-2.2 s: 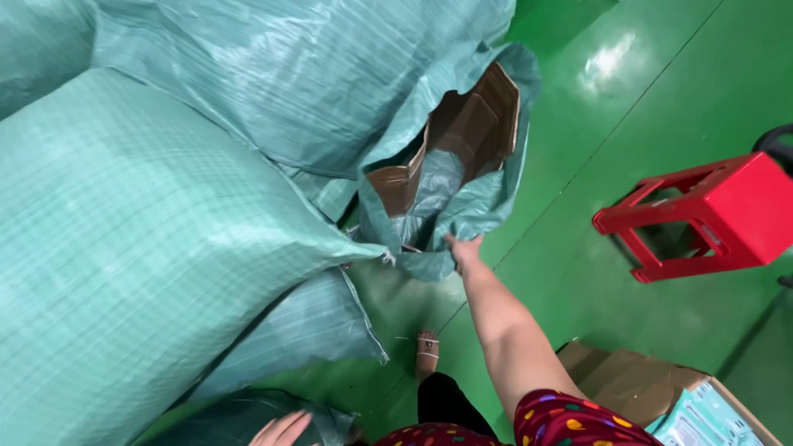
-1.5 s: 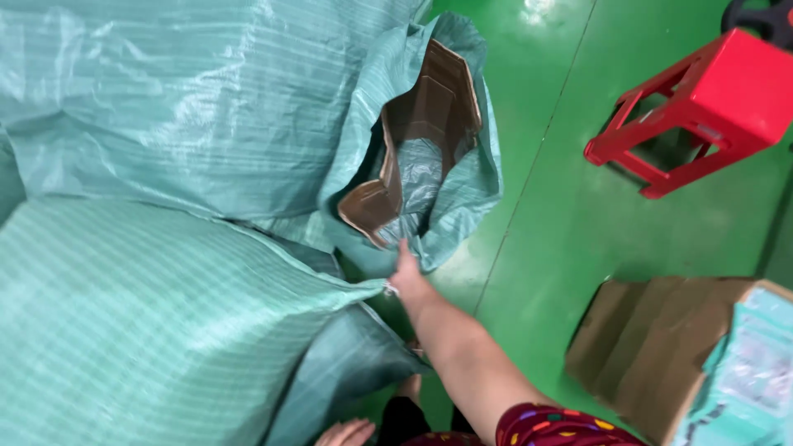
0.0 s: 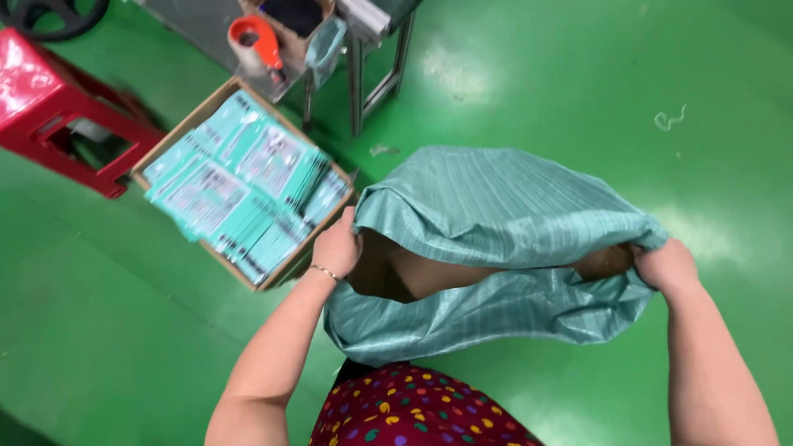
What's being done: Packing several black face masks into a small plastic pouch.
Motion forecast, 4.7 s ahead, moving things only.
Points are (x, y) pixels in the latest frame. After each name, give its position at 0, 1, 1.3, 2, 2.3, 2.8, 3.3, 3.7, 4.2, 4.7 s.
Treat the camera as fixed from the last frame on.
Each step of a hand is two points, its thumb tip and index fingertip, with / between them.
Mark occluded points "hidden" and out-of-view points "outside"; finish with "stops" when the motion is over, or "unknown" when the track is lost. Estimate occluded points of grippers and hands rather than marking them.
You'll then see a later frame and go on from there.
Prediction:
teal woven sack with cardboard liner: (489, 254) (457, 101) (442, 114) (439, 86) (440, 89) (447, 79) (456, 80) (452, 69) (446, 85) (446, 85)
stack of teal plastic pouches: (273, 155) (273, 155) (273, 155) (273, 155) (273, 155) (273, 155) (273, 155) (273, 155) (273, 155) (321, 161)
left hand: (361, 235)/(352, 216) (391, 104)/(380, 109) (372, 97)/(365, 115) (369, 67)/(347, 61) (350, 75)/(343, 71) (358, 76)/(357, 83) (359, 66)/(340, 58) (370, 61)/(346, 40) (408, 274)/(390, 272) (295, 402)/(296, 403)
right hand: (630, 245)/(639, 242) (482, 36)/(473, 8) (477, 19)/(476, 11) outside outside (474, 74)/(450, 63) (506, 62)/(490, 69) (512, 64)/(474, 56) (416, 145)/(422, 146) (291, 147)/(305, 128)

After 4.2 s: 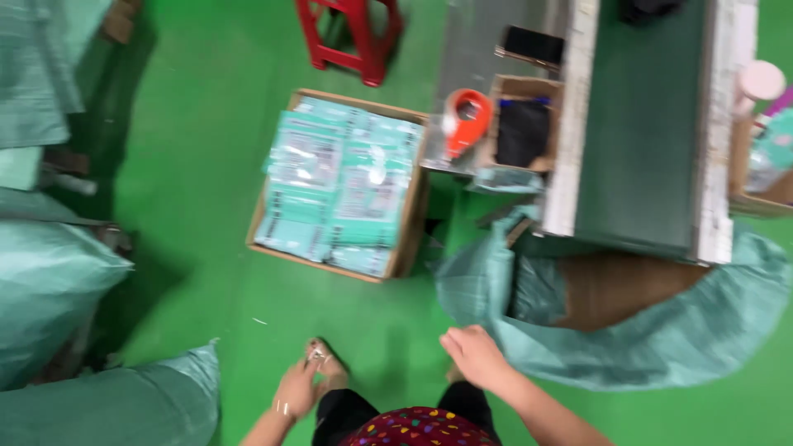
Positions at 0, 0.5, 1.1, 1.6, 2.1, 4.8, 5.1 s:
stack of teal plastic pouches: (369, 192) (392, 190) (331, 123) outside outside outside outside
left hand: (330, 380)/(325, 360) (180, 329)/(183, 327) (59, 69)/(73, 59) outside outside outside outside
right hand: (447, 337)/(453, 342) (408, 194)/(436, 195) (347, 125)/(357, 115) outside outside (499, 76)/(499, 75) outside

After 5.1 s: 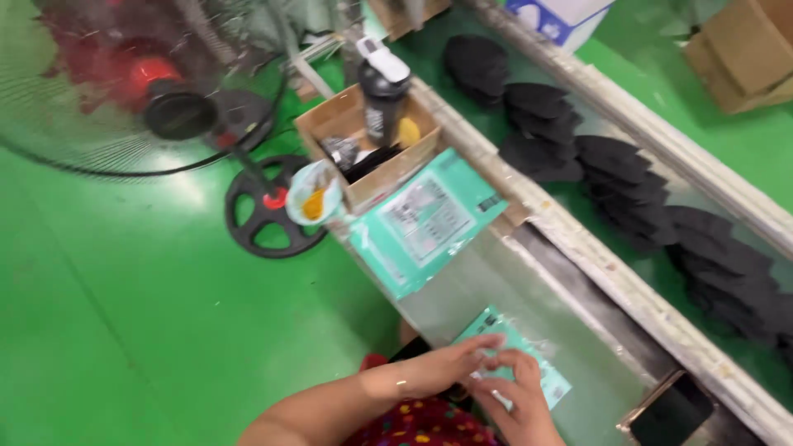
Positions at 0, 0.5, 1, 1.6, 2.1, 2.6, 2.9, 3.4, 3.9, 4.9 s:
bunch of black face masks: outside outside outside (601, 356) (582, 367) (568, 372) (582, 356) (621, 363) (630, 392) (591, 368)
teal plastic pouch: hidden hidden hidden hidden hidden hidden (447, 223) (560, 272) (556, 284) (557, 348)
left hand: (471, 363)/(489, 345) (306, 189)/(302, 186) unknown
right hand: (482, 395)/(484, 384) (618, 390)/(610, 391) outside (619, 424)/(672, 388) (540, 381)/(593, 362) (526, 379)/(567, 348) (554, 374)/(561, 359) (578, 370)/(581, 361) (592, 390)/(595, 377) (558, 375)/(549, 373)

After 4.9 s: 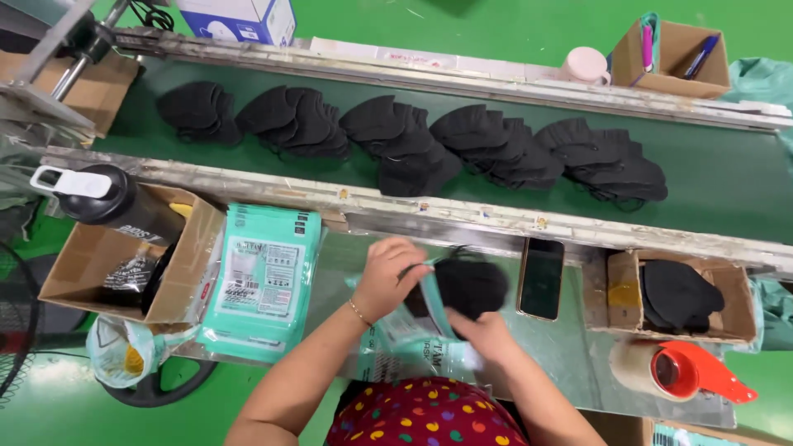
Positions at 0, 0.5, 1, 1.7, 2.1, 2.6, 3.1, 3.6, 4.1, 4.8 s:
bunch of black face masks: (461, 287) (426, 312) (432, 325) (439, 306) (447, 305) (784, 160) (784, 160) hidden hidden hidden
bunch of black face masks: (602, 161) (602, 161) (602, 161) (602, 161) (602, 161) (602, 161) (538, 192) (432, 285) (456, 284) (456, 292)
teal plastic pouch: (406, 310) (423, 297) (438, 318) (446, 297) (451, 301) (783, 155) (783, 155) hidden hidden hidden
left hand: (428, 272)/(423, 254) (440, 265)/(436, 265) (445, 288)/(440, 286) (443, 282)/(439, 272) (445, 278)/(443, 271) (406, 286)/(405, 285) (436, 271)/(447, 254) (421, 296)/(413, 250) (350, 263)/(358, 251) (276, 242)/(265, 238)
right hand: (449, 308)/(447, 309) (447, 319)/(443, 310) (458, 294)/(456, 289) (481, 290)/(484, 290) (486, 279)/(487, 277) (611, 149)/(664, 135) (558, 221)/(597, 185) (427, 322)/(438, 276) (452, 306)/(452, 280) (458, 312)/(463, 297)

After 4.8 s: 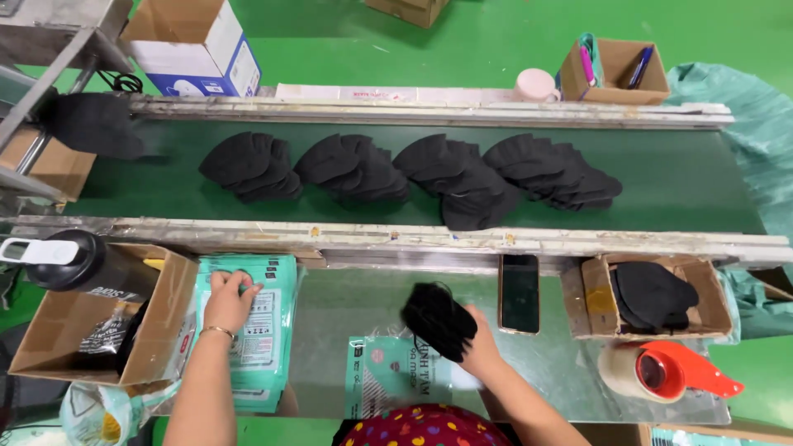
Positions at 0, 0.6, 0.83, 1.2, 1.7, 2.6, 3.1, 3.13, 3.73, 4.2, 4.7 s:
bunch of black face masks: (439, 321) (446, 301) (445, 314) (412, 368) (411, 367) (676, 167) stops
bunch of black face masks: (553, 171) (553, 171) (553, 171) (553, 171) (553, 171) (553, 171) (492, 207) (467, 229) (413, 317) (420, 326) (420, 321)
teal plastic pouch: (248, 322) (359, 303) (380, 319) (394, 358) (412, 359) (646, 162) stops
left hand: (258, 289)/(247, 286) (389, 344)/(402, 336) (393, 312)/(387, 294) (418, 318)/(417, 317) (416, 324)/(413, 323) (393, 319)/(393, 298) (417, 309)/(424, 297) (419, 309)/(432, 295) (396, 337)/(387, 291) (344, 325)/(355, 303) (285, 283)/(282, 281)
right hand: (445, 339)/(448, 324) (432, 322)/(432, 311) (433, 334)/(429, 323) (418, 357)/(411, 345) (428, 332)/(426, 326) (575, 170)/(616, 150) (516, 241)/(558, 201) (491, 269)/(519, 223) (414, 352)/(426, 295) (432, 342)/(429, 315) (430, 337)/(430, 317)

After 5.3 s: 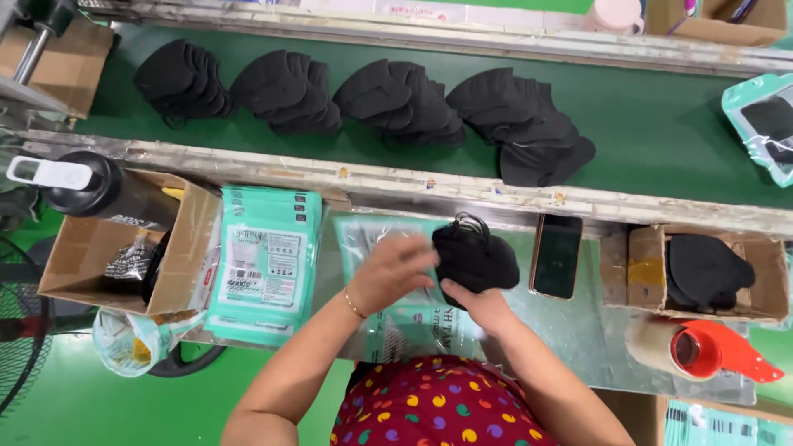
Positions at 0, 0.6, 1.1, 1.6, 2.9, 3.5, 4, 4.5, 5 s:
bunch of black face masks: (475, 258) (419, 295) (434, 313) (440, 312) outside hidden hidden hidden hidden
bunch of black face masks: (520, 124) (520, 124) (520, 124) (520, 124) (639, 132) (586, 183) (438, 234) (443, 274) (431, 290)
teal plastic pouch: (382, 254) (419, 282) (434, 309) (442, 305) outside hidden hidden hidden hidden
left hand: (421, 286)/(427, 270) (425, 245)/(421, 245) (449, 281)/(450, 275) (455, 274)/(451, 269) (421, 278)/(421, 257) (456, 257)/(470, 239) (402, 248)/(412, 218) (418, 281)/(426, 245) (412, 281)/(415, 248)
right hand: (445, 287)/(443, 270) (448, 301)/(447, 286) (452, 282)/(452, 270) (460, 279)/(458, 274) (682, 126)/(716, 112) (604, 189)/(649, 138) (483, 309)/(478, 272) (459, 285)/(511, 227) (443, 289)/(441, 264)

